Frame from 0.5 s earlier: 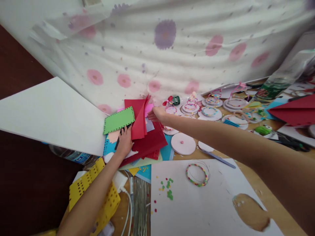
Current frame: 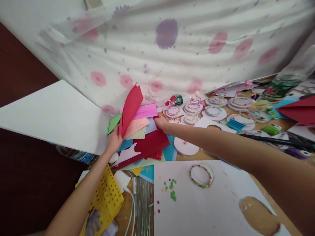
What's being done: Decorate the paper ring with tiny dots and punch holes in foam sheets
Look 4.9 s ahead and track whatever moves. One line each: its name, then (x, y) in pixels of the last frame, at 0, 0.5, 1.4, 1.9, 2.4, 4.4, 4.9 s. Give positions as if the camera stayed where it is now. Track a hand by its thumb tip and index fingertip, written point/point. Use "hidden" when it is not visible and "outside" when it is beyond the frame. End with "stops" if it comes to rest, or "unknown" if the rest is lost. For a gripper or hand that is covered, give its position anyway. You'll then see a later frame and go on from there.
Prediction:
plain red sheet: (131, 108) (131, 110) (144, 118) (152, 113) (132, 102) (141, 117) (141, 117)
red sheet with punched holes: (157, 155) (157, 155) (157, 155) (157, 155) (157, 155) (157, 155) (150, 148)
green sheet with punched border: (114, 123) (114, 123) (121, 123) (121, 123) (110, 124) (118, 122) (118, 122)
black smartphone: hidden hidden (130, 134) (128, 134) (120, 127) (119, 135) (119, 135)
dark red sheet: (150, 144) (150, 144) (150, 144) (150, 144) (150, 144) (151, 140) (147, 130)
left hand: (120, 132)/(121, 124) (121, 130)/(121, 126) (138, 144)/(133, 131) (127, 144)/(127, 131) (123, 126)/(120, 123) (147, 150)/(148, 139) (137, 142)/(140, 133)

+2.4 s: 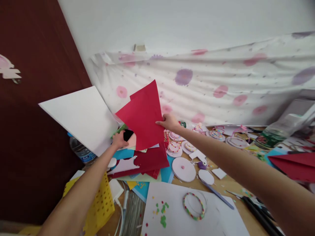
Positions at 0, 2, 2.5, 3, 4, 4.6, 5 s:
plain red sheet: (144, 117) (148, 132) stops
red sheet with punched holes: (154, 174) (154, 174) (151, 163) (166, 183) outside outside outside
black smartphone: (128, 135) (124, 142) stops
dark red sheet: (150, 159) (154, 155) (152, 145) (153, 150) (154, 164) stops
left hand: (130, 135)/(128, 132) (148, 164)/(151, 154) (140, 154)/(145, 146) unknown
right hand: (157, 122)/(162, 123) (169, 157)/(168, 155) (155, 156)/(155, 157) (191, 177)/(190, 175) outside outside outside

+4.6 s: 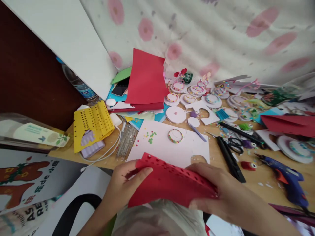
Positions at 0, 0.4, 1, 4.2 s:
red sheet with punched holes: (172, 185) (182, 198) (179, 198) (187, 172)
left hand: (151, 168)/(150, 175) (157, 183)/(157, 167) (158, 161)/(148, 175) (175, 149)/(170, 146)
right hand: (187, 196)/(187, 183) (186, 176)/(197, 178) (196, 172)/(209, 182) (253, 122)/(253, 123)

